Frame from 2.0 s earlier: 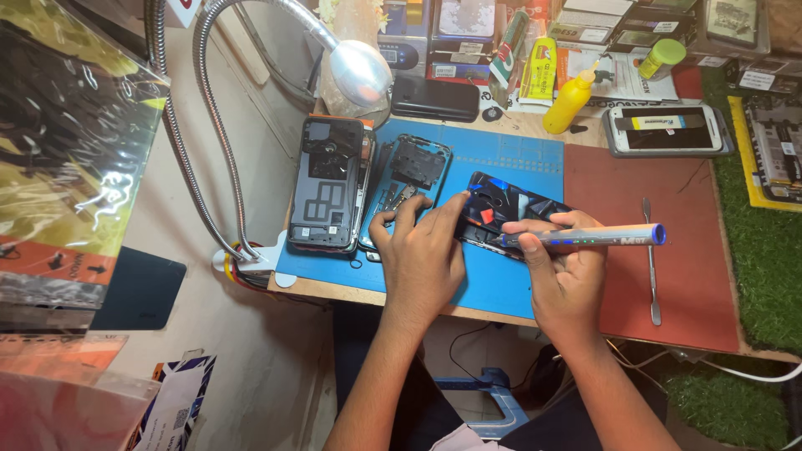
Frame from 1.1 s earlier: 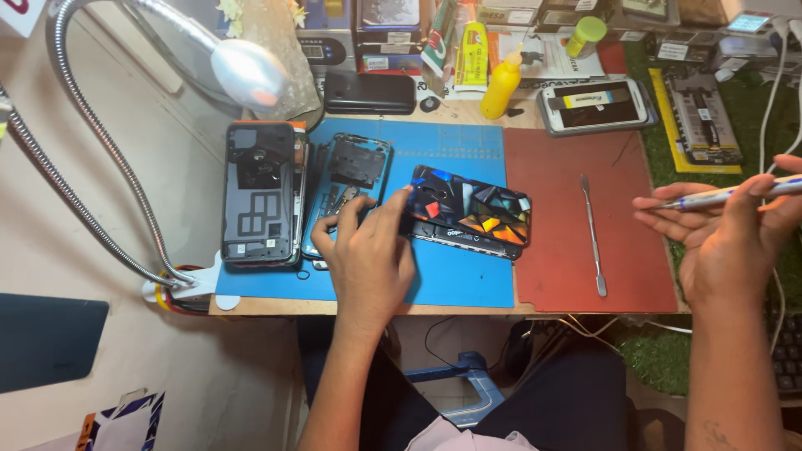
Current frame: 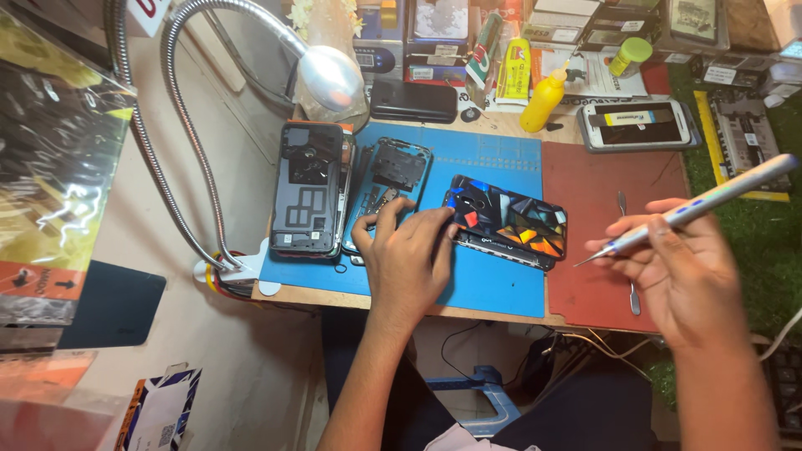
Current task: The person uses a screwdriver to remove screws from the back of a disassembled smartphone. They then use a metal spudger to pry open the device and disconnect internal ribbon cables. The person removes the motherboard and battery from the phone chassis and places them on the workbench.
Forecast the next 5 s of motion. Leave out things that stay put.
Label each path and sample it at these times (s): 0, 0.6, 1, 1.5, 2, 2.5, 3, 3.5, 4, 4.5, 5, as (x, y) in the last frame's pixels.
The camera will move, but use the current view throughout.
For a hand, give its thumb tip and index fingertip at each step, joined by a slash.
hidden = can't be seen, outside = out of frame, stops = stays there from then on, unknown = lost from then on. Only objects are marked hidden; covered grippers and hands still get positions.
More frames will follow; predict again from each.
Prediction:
silver electric screwdriver with blue cap: (695, 207) (616, 158) (597, 148) (503, 128) (497, 127) (475, 133) (472, 133) (466, 138) (470, 133) (469, 140) (476, 136)
phone back cover with colorful geometric pattern: (506, 217) (505, 224) (506, 227) (488, 224) (488, 226) (482, 228) (479, 227) stops
left hand: (452, 227)/(448, 211) (476, 248)/(453, 242) (477, 258)/(448, 249) (469, 255)/(446, 242) (471, 256)/(447, 240) (470, 254)/(448, 246) (465, 251)/(447, 245) (467, 251)/(448, 244) (467, 250)/(448, 247) stops
right hand: (661, 220)/(655, 206) (591, 165)/(596, 138) (565, 158)/(575, 134) (469, 164)/(486, 109) (463, 167)/(480, 111) (451, 171)/(459, 114) (450, 172)/(457, 111) (445, 175)/(452, 113) (444, 172)/(457, 137) (442, 171)/(453, 142) (453, 171)/(460, 136)

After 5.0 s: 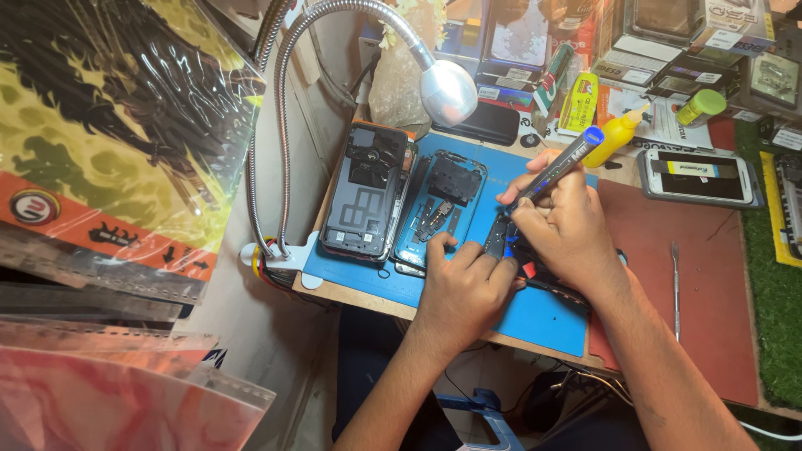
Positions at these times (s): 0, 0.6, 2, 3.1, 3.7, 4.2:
silver electric screwdriver with blue cap: (554, 170) (552, 171) outside (785, 334) (609, 233) (575, 214)
phone back cover with colorful geometric pattern: (539, 263) (538, 263) (569, 266) (570, 260) (560, 259) (555, 255)
left hand: (525, 277)/(501, 278) (524, 278)/(501, 278) (526, 285)/(510, 272) (520, 272)/(509, 262) (513, 275)/(503, 274) (505, 271)/(498, 281)
right hand: (523, 201)/(537, 168) (523, 201)/(534, 165) outside/(793, 260) (796, 334)/(785, 334) (558, 248)/(602, 191) (533, 237)/(563, 180)

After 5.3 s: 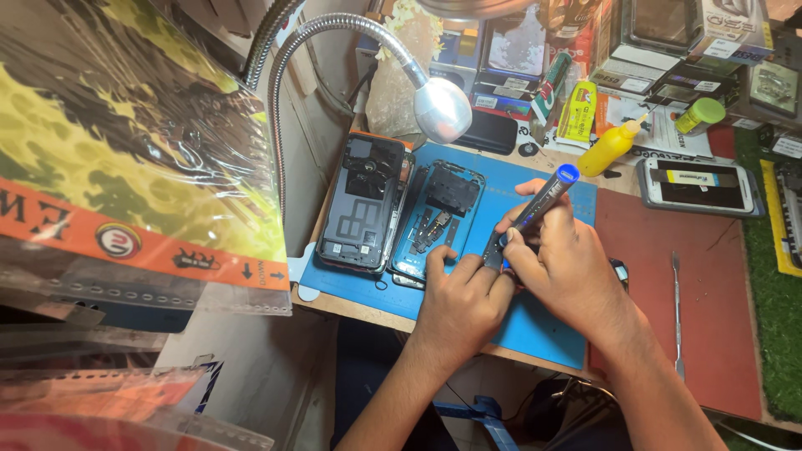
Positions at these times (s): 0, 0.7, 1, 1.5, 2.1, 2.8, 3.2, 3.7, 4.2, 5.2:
silver electric screwdriver with blue cap: (539, 204) (546, 205) (550, 204) (573, 201) (568, 205) outside outside outside outside outside
phone back cover with colorful geometric pattern: (560, 266) (561, 266) (562, 267) (559, 270) (557, 271) (564, 273) (574, 277) stops
left hand: (511, 282)/(495, 295) (506, 281)/(498, 294) (505, 280)/(497, 293) (509, 281)/(505, 283) (509, 281)/(502, 289) (514, 285)/(502, 277) (523, 290)/(512, 278) stops
right hand: (514, 238)/(526, 192) (517, 238)/(530, 185) (519, 237)/(535, 181) (536, 230)/(559, 179) (531, 236)/(552, 183) outside/(788, 259) outside outside (771, 305)/(785, 292) outside/(761, 298)

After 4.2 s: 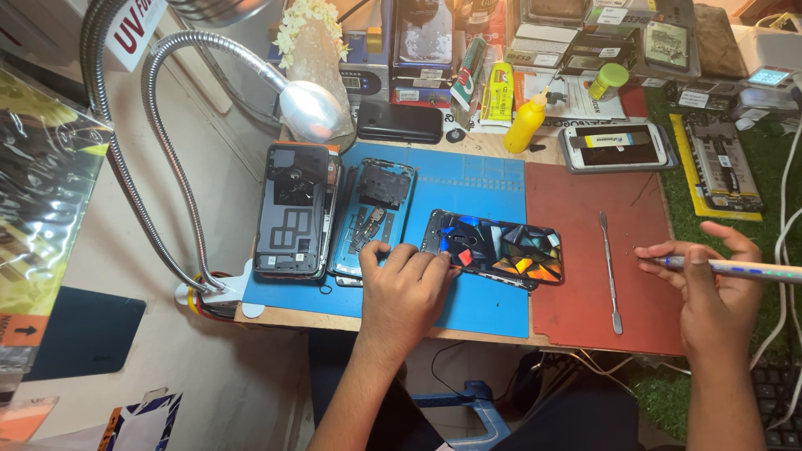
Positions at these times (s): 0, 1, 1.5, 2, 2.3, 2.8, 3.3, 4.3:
silver electric screwdriver with blue cap: (739, 268) (736, 290) (744, 287) (527, 226) (527, 222) (531, 250) (531, 270) (576, 137)
left hand: (457, 268)/(445, 258) (457, 271)/(446, 259) (455, 270)/(442, 258) (441, 261)/(434, 252) (421, 255)/(425, 242) (468, 293)/(433, 202) (474, 298)/(449, 203) (474, 297)/(442, 217)
right hand: (691, 243)/(705, 228) (722, 257)/(683, 238) (694, 263)/(678, 292) (514, 284)/(536, 227) (511, 285)/(524, 231) (502, 293)/(534, 262) (499, 300)/(540, 274) (562, 162)/(545, 154)

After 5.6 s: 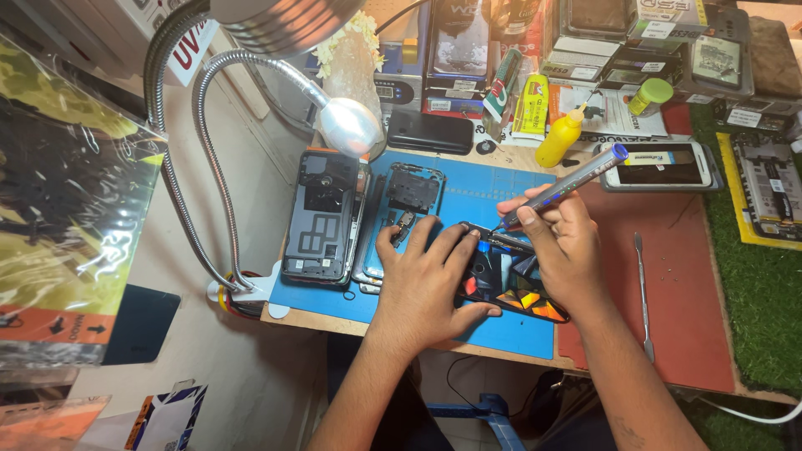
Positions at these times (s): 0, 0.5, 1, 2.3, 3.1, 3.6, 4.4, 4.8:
silver electric screwdriver with blue cap: (561, 187) (556, 187) (535, 189) (539, 187) (561, 186) (560, 184) (770, 224) (791, 253)
right hand: (525, 210)/(530, 195) (519, 213)/(524, 196) (503, 215)/(508, 204) (504, 213)/(510, 204) (520, 209)/(529, 193) (521, 207)/(529, 191) (771, 218)/(776, 203) (774, 247)/(779, 233)

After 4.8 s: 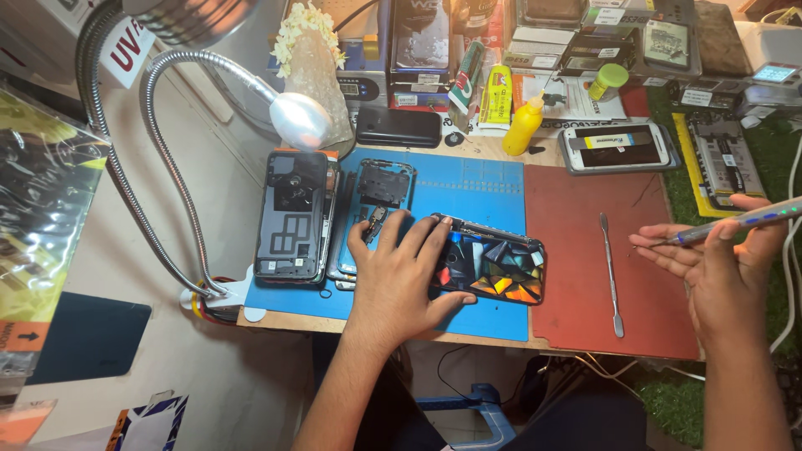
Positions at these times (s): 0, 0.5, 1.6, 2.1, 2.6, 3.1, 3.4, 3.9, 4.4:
silver electric screwdriver with blue cap: (739, 222) (688, 216) (564, 260) (570, 263) (575, 263) (575, 282) (556, 316) (547, 334) (551, 370)
phone back cover with colorful geometric pattern: (489, 267) (489, 269) (497, 268) (501, 271) (504, 269) (501, 271) (496, 273) (493, 279) (489, 294)
left hand: (475, 304)/(442, 221) (476, 305)/(445, 219) (478, 302)/(450, 209) (479, 305)/(459, 207) (482, 301)/(458, 198) (476, 304)/(454, 205) (455, 299)/(442, 220) (444, 280)/(440, 235) (430, 290)/(433, 244)
right hand: (723, 217)/(728, 204) (673, 232)/(664, 261) (517, 309)/(551, 256) (518, 311)/(563, 254) (521, 308)/(564, 258) (519, 312)/(564, 278) (515, 312)/(555, 299) (520, 311)/(549, 310) (522, 326)/(557, 326)

